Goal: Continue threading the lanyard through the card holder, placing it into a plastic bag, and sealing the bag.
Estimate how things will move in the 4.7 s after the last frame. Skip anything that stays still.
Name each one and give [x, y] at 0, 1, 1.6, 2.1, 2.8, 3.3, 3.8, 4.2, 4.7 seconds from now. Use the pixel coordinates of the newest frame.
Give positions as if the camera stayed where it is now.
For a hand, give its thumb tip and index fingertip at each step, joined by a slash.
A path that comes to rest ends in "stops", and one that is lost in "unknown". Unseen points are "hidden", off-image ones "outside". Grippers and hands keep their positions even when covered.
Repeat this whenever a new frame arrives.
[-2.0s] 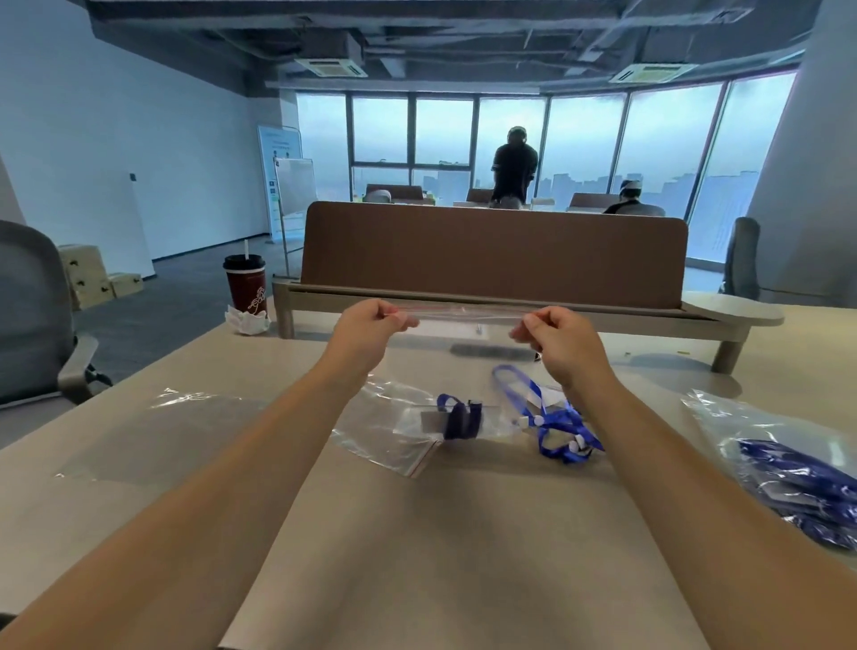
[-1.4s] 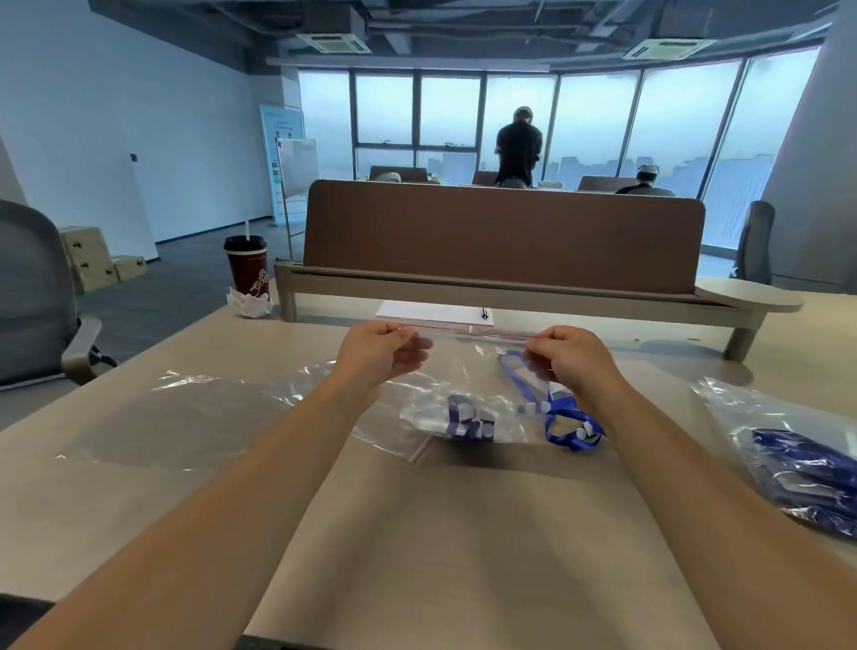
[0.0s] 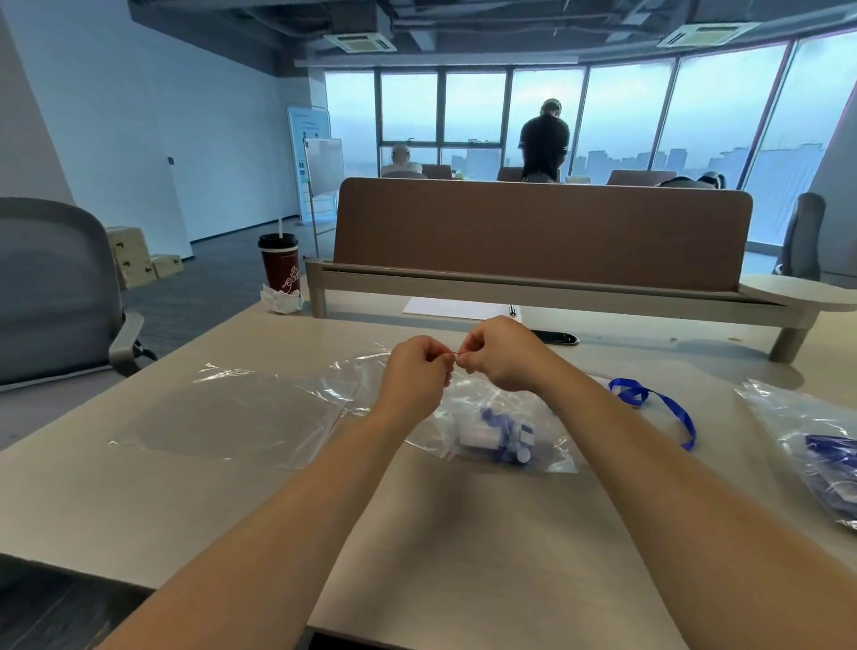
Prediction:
clear zip bag containing a badge and blue lanyard: [502, 422] [504, 417] [510, 398] [512, 394] [520, 376] [646, 335] outside outside [854, 476]
left hand: [442, 349]/[451, 359] [470, 363]/[474, 366] [466, 337]/[466, 352] [458, 337]/[459, 346] [458, 304]/[467, 313] [561, 241]/[574, 242] [823, 237]/[835, 241] outside [812, 380]/[801, 351]
right hand: [457, 357]/[456, 361] [500, 364]/[498, 369] [563, 345]/[564, 351] [578, 336]/[574, 355] [600, 315]/[597, 339] [780, 217]/[767, 247] outside outside outside

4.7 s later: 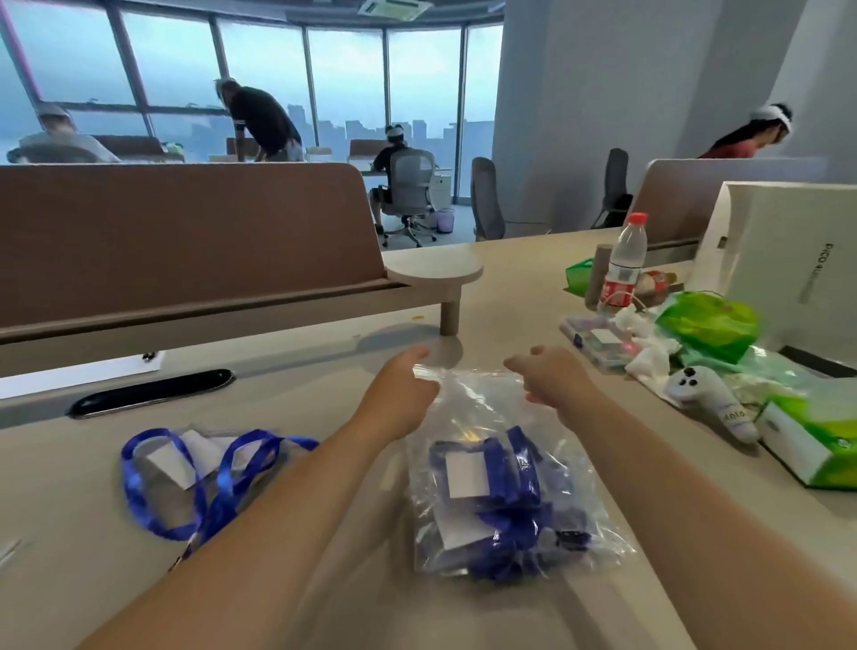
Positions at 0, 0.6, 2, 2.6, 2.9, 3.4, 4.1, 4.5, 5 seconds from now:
card holder with blue lanyard: [214, 469] [214, 469] [152, 489] [153, 468] [101, 562] outside outside outside outside
card holder with blue lanyard: [181, 472] [181, 472] [172, 555] [43, 628] outside outside hidden hidden hidden
left hand: [433, 381]/[427, 344] [256, 417]/[273, 408] [103, 493]/[132, 494] [53, 507]/[79, 497] [44, 526]/[13, 477] outside outside outside outside
right hand: [501, 358]/[528, 353] [332, 396]/[358, 406] [181, 483]/[193, 470] [183, 435]/[198, 431] [111, 538]/[131, 511] [179, 582]/[161, 564] [116, 518]/[115, 525] [118, 468]/[117, 481] outside

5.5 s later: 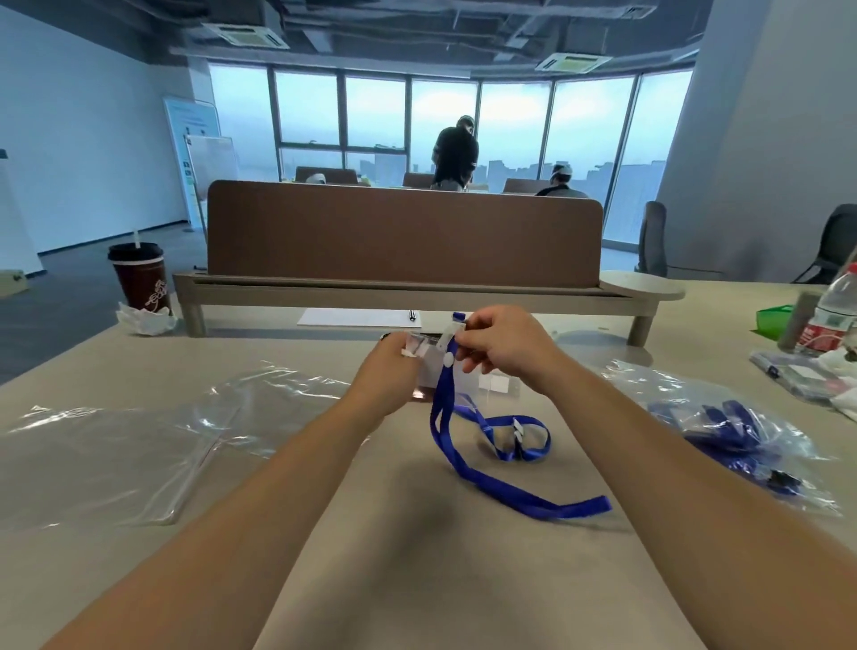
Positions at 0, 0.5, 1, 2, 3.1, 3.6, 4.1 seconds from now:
card holder with blue lanyard: [442, 369] [448, 374] [437, 368] [407, 343] [424, 422] [407, 389] [374, 363]
left hand: [424, 365]/[430, 348] [438, 359]/[424, 349] [429, 357]/[414, 349] [395, 339]/[391, 335] [410, 397]/[409, 382] [392, 376]/[378, 364] [357, 353]/[347, 353]
right hand: [459, 333]/[457, 343] [448, 329]/[447, 335] [468, 329]/[464, 347] [410, 412]/[408, 414] [458, 368]/[458, 369] [420, 346]/[418, 351] [397, 388]/[394, 396]

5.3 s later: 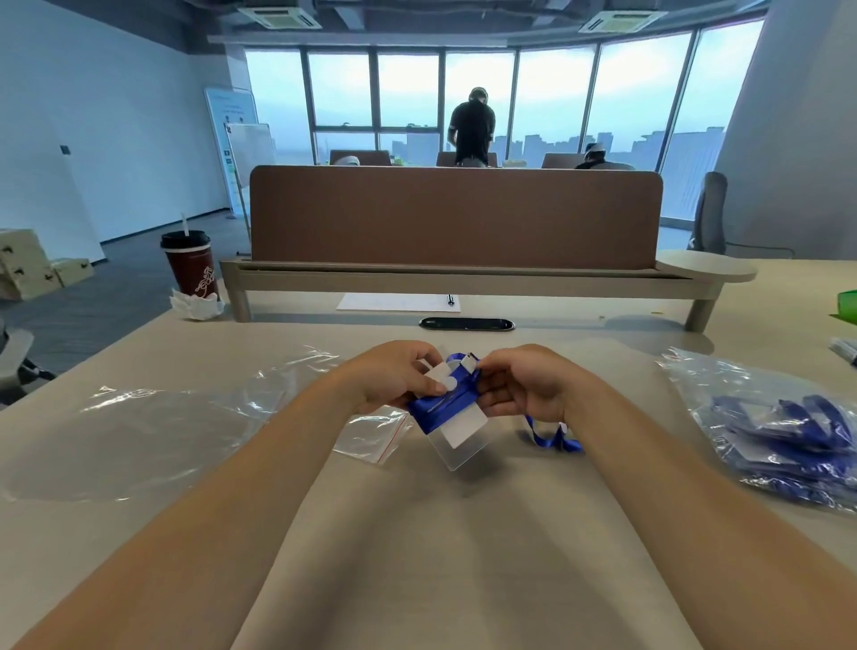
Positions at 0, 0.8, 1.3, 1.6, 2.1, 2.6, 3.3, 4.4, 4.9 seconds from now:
card holder with blue lanyard: [453, 413] [430, 399] [451, 397] [451, 404] [449, 407] [442, 403] [437, 402] [422, 407] [424, 411]
clear zip bag: [321, 399] [321, 399] [346, 392] [348, 393] [352, 401] [354, 396] [366, 398] [368, 393] [373, 393]
left hand: [447, 389]/[449, 373] [419, 363]/[408, 354] [417, 420]/[385, 425] [389, 419]/[387, 430] [401, 402]/[403, 414] [417, 382]/[416, 390] [422, 389]/[421, 396] [404, 386]/[407, 389] [416, 416]/[398, 404]
right hand: [476, 364]/[471, 381] [436, 367]/[435, 372] [454, 369]/[470, 381] [462, 383]/[475, 393] [467, 387]/[473, 403] [456, 383]/[468, 397] [448, 383]/[456, 399] [458, 379]/[453, 395] [460, 386]/[458, 390]

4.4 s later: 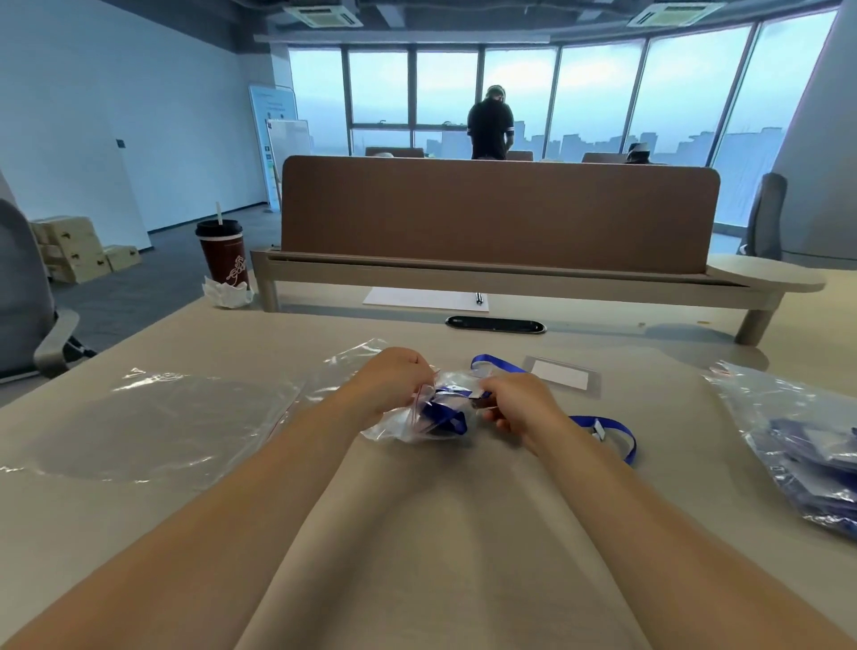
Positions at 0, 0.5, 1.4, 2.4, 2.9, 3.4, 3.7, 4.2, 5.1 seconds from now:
card holder with blue lanyard: [445, 409] [447, 413] [420, 395] [426, 413] [423, 418] stops
clear zip bag: [388, 391] [395, 389] [421, 373] [424, 394] [420, 406] [415, 410] [416, 414] [412, 410] [420, 411]
left hand: [427, 385]/[429, 389] [438, 418]/[419, 403] [394, 339]/[382, 349] [360, 359]/[372, 366] [367, 365]/[376, 374] [360, 372]/[366, 376] [365, 374]/[372, 383] [352, 372]/[359, 377] [386, 383]/[390, 387]
right hand: [484, 381]/[478, 398] [485, 389]/[483, 394] [501, 354]/[487, 350] [478, 370]/[479, 372] [396, 384]/[396, 382] [389, 385]/[387, 382] [373, 384]/[375, 383] [382, 379]/[381, 377] [410, 387]/[406, 388]

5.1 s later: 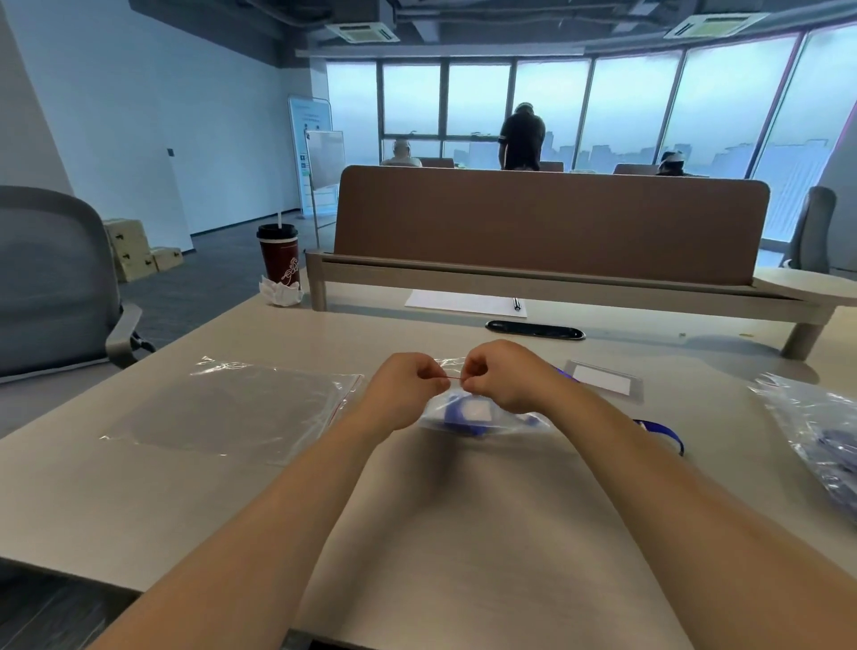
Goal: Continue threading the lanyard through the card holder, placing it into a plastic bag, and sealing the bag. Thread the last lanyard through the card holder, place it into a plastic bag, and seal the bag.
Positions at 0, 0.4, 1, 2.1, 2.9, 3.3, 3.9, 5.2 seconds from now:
card holder with blue lanyard: [471, 414] [470, 412] [478, 414] [477, 404] [537, 391] [718, 413] outside outside
clear zip bag: [475, 403] [473, 398] [493, 399] [483, 389] [565, 328] [772, 326] outside outside
left hand: [443, 377]/[445, 381] [430, 375]/[433, 379] [471, 376]/[473, 385] [415, 362]/[425, 366] [494, 241]/[506, 248] [666, 221]/[676, 234] outside [828, 347]/[835, 345]
right hand: [465, 381]/[461, 382] [503, 384]/[499, 390] [503, 385]/[501, 393] [551, 358]/[545, 367] [649, 281]/[638, 284] outside outside outside

